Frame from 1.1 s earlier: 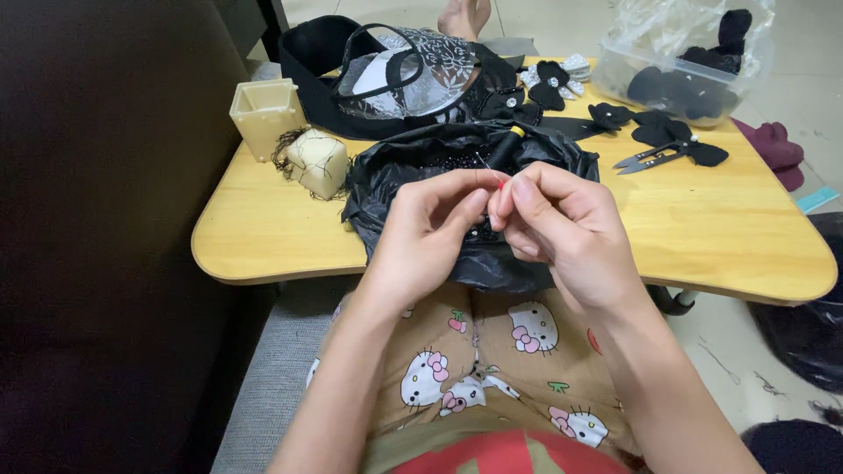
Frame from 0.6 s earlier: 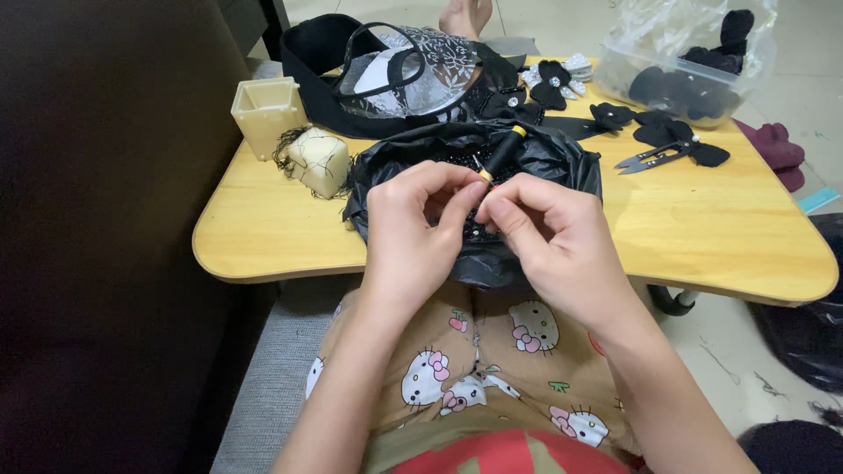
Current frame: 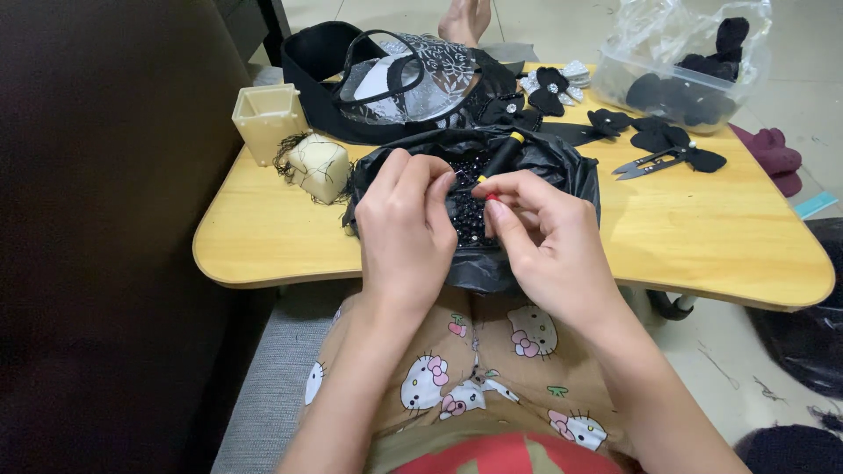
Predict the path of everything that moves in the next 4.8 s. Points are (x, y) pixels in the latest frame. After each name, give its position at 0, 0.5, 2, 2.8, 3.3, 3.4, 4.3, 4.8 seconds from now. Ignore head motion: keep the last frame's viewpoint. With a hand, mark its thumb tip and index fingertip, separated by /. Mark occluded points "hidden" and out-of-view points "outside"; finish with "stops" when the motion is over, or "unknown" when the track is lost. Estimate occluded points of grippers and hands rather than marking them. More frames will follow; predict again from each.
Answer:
red and silver pen-shaped tool: (493, 199) (494, 213) (638, 139) stops
sewing needle with black thread: (460, 172) (391, 150) (441, 191) (467, 174) (481, 144) (474, 132) (518, 153) (480, 160)
left hand: (439, 172)/(445, 182) (372, 156)/(381, 166) (433, 179)/(439, 186) (460, 161)/(463, 135) (496, 187)/(457, 167) (484, 192)/(454, 182) (508, 214)/(489, 187) (480, 195)/(489, 192)
right hand: (493, 205)/(474, 198) (501, 213)/(487, 215) (608, 93)/(598, 77) (469, 187)/(470, 192) (488, 153)/(484, 149) (487, 145)/(485, 139) (531, 166)/(537, 161) (496, 177)/(497, 171)

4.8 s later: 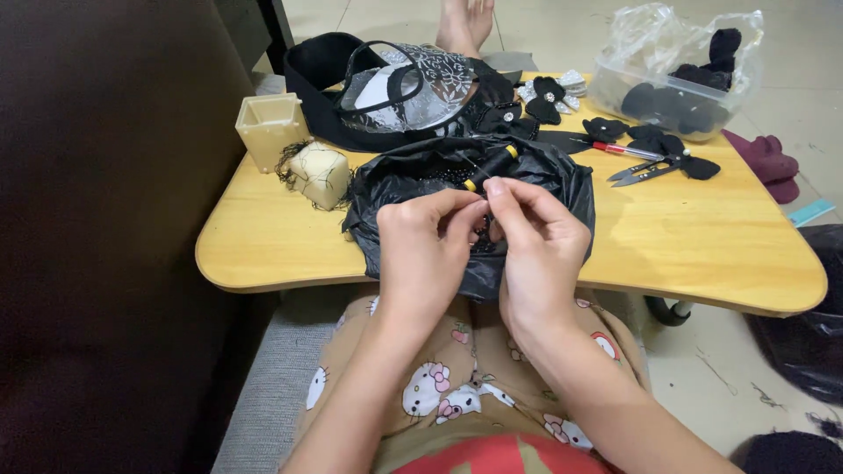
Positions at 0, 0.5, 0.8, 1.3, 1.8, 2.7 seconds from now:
sewing needle with black thread: (476, 167) (429, 225) (432, 233) (435, 201) (438, 216) (448, 232)
left hand: (476, 202)/(485, 198) (424, 198)/(430, 197) (433, 189)/(441, 189) (422, 183)/(430, 187) (419, 192)/(426, 196) (404, 194)/(404, 202)
right hand: (492, 184)/(492, 178) (561, 148)/(560, 149) (465, 177)/(463, 156) (437, 197)/(430, 217) (444, 198)/(438, 220) (449, 205)/(454, 212)

